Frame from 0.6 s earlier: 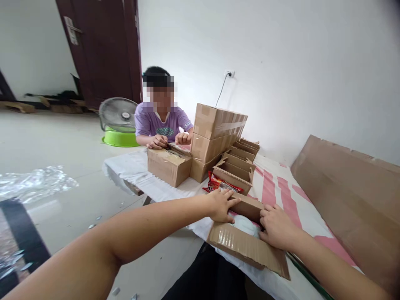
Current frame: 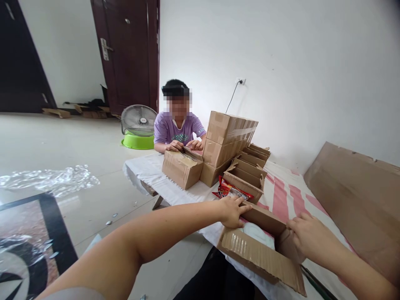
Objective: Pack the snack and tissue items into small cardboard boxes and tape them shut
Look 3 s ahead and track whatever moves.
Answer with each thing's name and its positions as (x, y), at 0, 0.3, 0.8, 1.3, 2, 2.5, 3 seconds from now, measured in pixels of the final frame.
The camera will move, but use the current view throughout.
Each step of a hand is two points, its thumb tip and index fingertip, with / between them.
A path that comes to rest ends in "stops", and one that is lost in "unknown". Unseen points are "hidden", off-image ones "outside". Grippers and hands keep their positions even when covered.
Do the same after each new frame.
small cardboard box with open flaps: (261, 243) (261, 244) (263, 245) (257, 235) (257, 235) (257, 235) (261, 242)
pink wet wipes pack: (258, 234) (258, 234) (254, 233) (249, 230) (248, 231) (249, 231) (255, 226)
left hand: (246, 227)/(252, 206) (246, 227)/(252, 206) (245, 227)/(252, 206) (221, 163)/(223, 156) (184, 165)/(187, 165) (192, 182)/(197, 177) (245, 231)/(252, 210)
right hand: (296, 232)/(291, 235) (292, 239)/(286, 240) (267, 239)/(258, 232) (262, 244)/(256, 231) (258, 245)/(254, 231) (259, 238)/(254, 232) (261, 240)/(258, 224)

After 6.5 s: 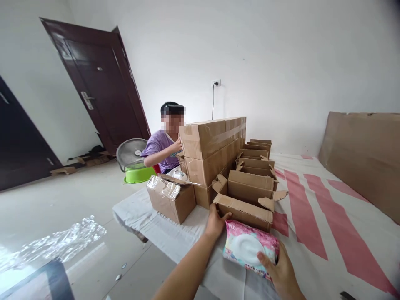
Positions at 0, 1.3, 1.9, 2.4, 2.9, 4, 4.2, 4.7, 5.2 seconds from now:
small cardboard box with open flaps: (247, 203) (243, 188) (241, 184) stops
pink wet wipes pack: (250, 248) (241, 210) (236, 206) stops
small taped cardboard box: (171, 198) (171, 198) (171, 198) (173, 200) (174, 206) (272, 271) (272, 273) (267, 265) (267, 265)
crumpled clear plastic film: (164, 187) (164, 187) (162, 184) (84, 231) stops
left hand: (230, 211)/(221, 204) (234, 218)/(232, 197) (180, 190)/(182, 182) (168, 177)/(170, 178) (168, 188)/(162, 181) (238, 228)/(243, 211) (236, 225)/(242, 211) stops
right hand: (259, 250)/(265, 236) (255, 257)/(255, 244) (253, 259)/(253, 251) (252, 258)/(252, 255) (253, 260)/(252, 259) (302, 239)/(288, 240) (300, 242)/(289, 246) (300, 239)/(289, 243) (307, 244)/(303, 241)

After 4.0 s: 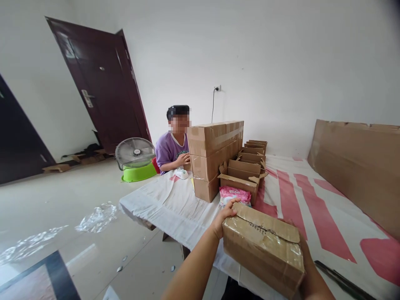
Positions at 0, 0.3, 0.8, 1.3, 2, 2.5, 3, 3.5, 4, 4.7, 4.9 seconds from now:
green utility knife: (341, 281) (341, 281) (341, 281) (341, 281) (311, 222) (292, 224) (350, 273) outside stops
left hand: (236, 212)/(240, 200) (235, 210)/(239, 200) (235, 212)/(239, 200) (234, 210)/(237, 199) (235, 212)/(238, 200) (235, 212)/(238, 200) (236, 211)/(239, 201) (236, 216)/(242, 219) (235, 216)/(242, 220) (236, 217)/(243, 225) (236, 217)/(243, 224)
right hand: (286, 220)/(276, 223) (285, 222)/(276, 226) (285, 219)/(276, 224) (290, 223)/(288, 223) (314, 226)/(309, 214) (288, 222)/(273, 219) (356, 279)/(344, 261) (314, 229)/(309, 224) (266, 221)/(264, 226) (274, 224)/(275, 229) (275, 221)/(274, 225)

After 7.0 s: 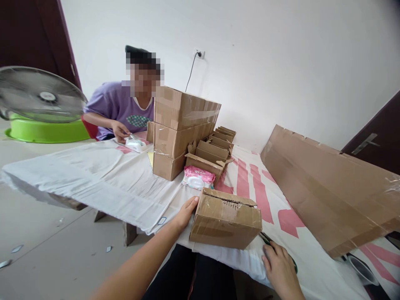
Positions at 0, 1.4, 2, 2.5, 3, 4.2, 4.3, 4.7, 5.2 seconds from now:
small taped cardboard box: (226, 219) (224, 220) (227, 222) (230, 226) (230, 225) (228, 226) (228, 225) stops
right hand: (267, 254)/(263, 246) (250, 236)/(241, 225) (248, 224)/(243, 205) (235, 231)/(241, 200) (235, 230)/(241, 200) (235, 229)/(240, 201) (235, 228)/(239, 201) (238, 222)/(239, 204) (239, 220)/(239, 206)

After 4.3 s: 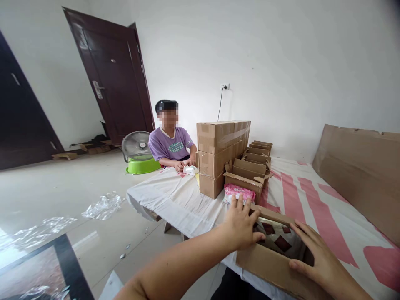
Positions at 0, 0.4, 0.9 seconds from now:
left hand: (271, 240)/(267, 214) (258, 232)/(256, 212) (256, 232)/(253, 215)
right hand: (288, 259)/(289, 224) (291, 250)/(289, 227) (292, 248)/(290, 230)

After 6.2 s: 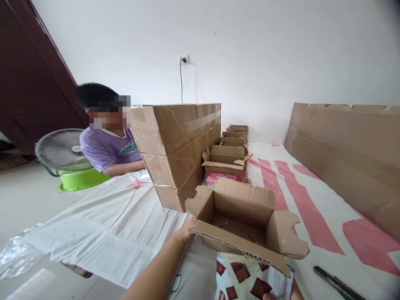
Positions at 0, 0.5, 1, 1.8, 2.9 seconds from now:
small taped cardboard box: (241, 221) (222, 202) (221, 199) (219, 188) (219, 188)
white snack bag with brown squares: hidden (226, 247) (225, 239) (223, 220) (211, 213)
left hand: (205, 217)/(205, 208) (195, 211)/(199, 207) (194, 201)/(195, 203) (220, 235)/(225, 233) (219, 224)/(222, 227)

